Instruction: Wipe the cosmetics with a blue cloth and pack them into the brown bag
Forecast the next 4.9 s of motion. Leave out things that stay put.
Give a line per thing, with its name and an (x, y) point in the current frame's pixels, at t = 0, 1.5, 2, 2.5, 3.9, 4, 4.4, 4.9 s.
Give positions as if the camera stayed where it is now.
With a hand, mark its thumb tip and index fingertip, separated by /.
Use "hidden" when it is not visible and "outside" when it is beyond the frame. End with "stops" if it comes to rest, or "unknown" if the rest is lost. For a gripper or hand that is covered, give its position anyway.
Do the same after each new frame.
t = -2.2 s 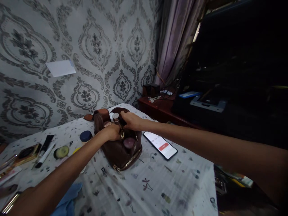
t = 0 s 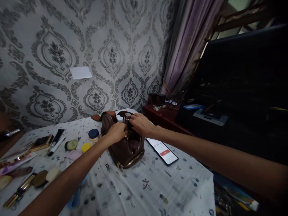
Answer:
gold and black square compact: (42, 143) (42, 143) (42, 143) (41, 141) (49, 155) (49, 156) (55, 168) (67, 185)
blue cloth: (77, 193) (77, 193) (77, 193) (77, 193) (34, 199) (35, 201) (44, 200) (37, 210)
brown leather bag: (123, 144) hidden (123, 138) stops
left hand: (126, 131)/(126, 131) (49, 146)/(55, 142) (47, 146)/(48, 137) (44, 144)/(44, 140) (51, 156)/(51, 150) (50, 155)/(51, 152) (53, 169)/(52, 166) (41, 185)/(51, 172)

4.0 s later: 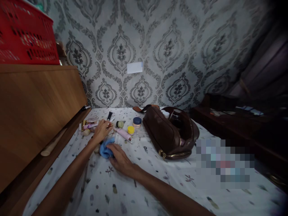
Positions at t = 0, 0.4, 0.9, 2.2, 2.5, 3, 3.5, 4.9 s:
gold and black square compact: (110, 127) (114, 137) (123, 151) (129, 150) (126, 150) (129, 150) (128, 149) (127, 146)
blue cloth: (106, 149) (111, 151) (112, 153) (120, 143) (117, 146) (124, 145) (120, 144) (118, 143)
left hand: (112, 127)/(111, 125) (113, 136)/(112, 134) (114, 140)/(117, 136) (118, 144)/(120, 143) (119, 146)/(120, 145) (119, 148)/(123, 143) (116, 145)/(120, 142) (114, 145)/(119, 140)
right hand: (112, 158)/(105, 148) (125, 150)/(122, 144) (123, 154)/(126, 140) (131, 149)/(132, 150) (131, 149)/(136, 153) (130, 152)/(130, 152) (131, 154)/(129, 150) (131, 155)/(128, 150)

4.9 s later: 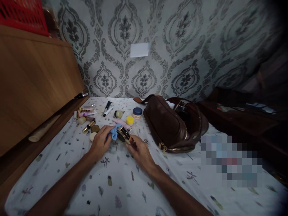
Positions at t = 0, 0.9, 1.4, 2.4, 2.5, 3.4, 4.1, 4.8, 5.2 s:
gold and black square compact: (124, 136) (129, 137) (124, 137) (126, 138) (126, 138) (132, 140) (125, 137) (125, 135) (128, 138)
blue cloth: (114, 132) (121, 137) (113, 132) (118, 138) (118, 139) (128, 139) (124, 147) (108, 140) (116, 143)
left hand: (110, 134)/(116, 129) (116, 138)/(124, 130) (111, 133)/(116, 126) (114, 139)/(121, 135) (114, 141)/(120, 140) (122, 144)/(130, 142) (116, 150)/(122, 153) (110, 135)/(113, 134) (114, 144)/(119, 142)
right hand: (128, 145)/(126, 140) (127, 143)/(127, 135) (129, 142)/(127, 135) (129, 139)/(132, 140) (129, 139)/(132, 139) (132, 137)/(128, 140) (130, 137)/(130, 137) (132, 135)/(128, 132) (132, 135)/(127, 131)

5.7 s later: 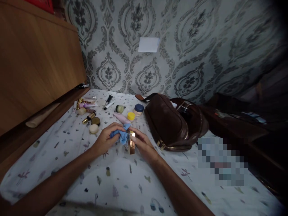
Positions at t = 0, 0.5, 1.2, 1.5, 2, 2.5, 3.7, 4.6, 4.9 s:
gold and black square compact: (131, 143) (131, 138) (137, 129) (130, 132) (127, 132) (130, 129) (204, 99) (208, 112) (206, 112)
blue cloth: (122, 136) (121, 137) (123, 136) (118, 131) (113, 135) (112, 130) hidden hidden hidden
brown leather bag: (175, 122) (175, 122) (175, 122) (175, 122) (175, 122) (175, 122) (175, 122) (181, 124) (175, 123)
left hand: (119, 134)/(125, 133) (118, 138)/(124, 135) (119, 136)/(125, 133) (116, 128)/(119, 126) (120, 127)/(121, 125) (115, 128)/(114, 126) (192, 102)/(187, 99) (192, 115)/(184, 117) (196, 140)/(194, 135)
right hand: (132, 136)/(127, 127) (137, 131)/(132, 125) (143, 125)/(138, 123) (138, 126)/(129, 127) (134, 130)/(127, 133) (134, 134)/(130, 130) (220, 97)/(213, 96) (212, 115)/(215, 117) (211, 116)/(213, 118)

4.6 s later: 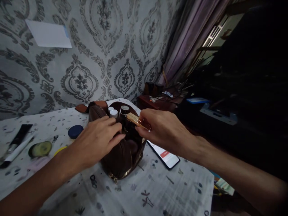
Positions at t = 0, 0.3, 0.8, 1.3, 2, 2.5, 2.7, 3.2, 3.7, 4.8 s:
gold and black square compact: (136, 121) (134, 122) (135, 123) (137, 122) (134, 122) (138, 127) (136, 129) (136, 131) (136, 134) (131, 128)
brown leather bag: (119, 144) (116, 140) (116, 139) (116, 141) (116, 145) stops
left hand: (123, 133)/(118, 136) (136, 164)/(135, 151) (136, 168)/(130, 155) (136, 170)/(131, 157) (134, 136)/(129, 140) (133, 132)/(134, 127) (128, 131)/(129, 128) (130, 130)/(130, 130) (130, 132)/(131, 132) (128, 155)/(123, 156)
right hand: (140, 125)/(143, 126) (140, 127)/(142, 127) (140, 128)/(142, 128) (140, 127)/(142, 127) (138, 127)/(140, 127) (134, 131)/(140, 130) (133, 135)/(141, 130) (144, 138)/(142, 133) (137, 142)/(139, 137) (139, 137)/(139, 141)

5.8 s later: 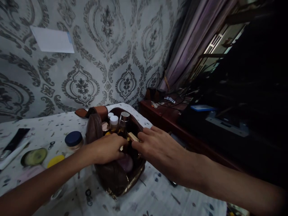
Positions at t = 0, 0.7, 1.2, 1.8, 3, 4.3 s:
gold and black square compact: (133, 138) (139, 148) (140, 147) (142, 145) (141, 141) hidden
left hand: (123, 154)/(125, 151) (130, 143)/(133, 140) (134, 149)/(132, 142) (139, 149)/(135, 143) (128, 127)/(137, 128) (128, 127)/(133, 123)
right hand: (144, 152)/(136, 150) (147, 154)/(141, 155) (151, 149)/(150, 159) (154, 155)/(148, 157) (146, 152)/(135, 148) (145, 153)/(139, 148)

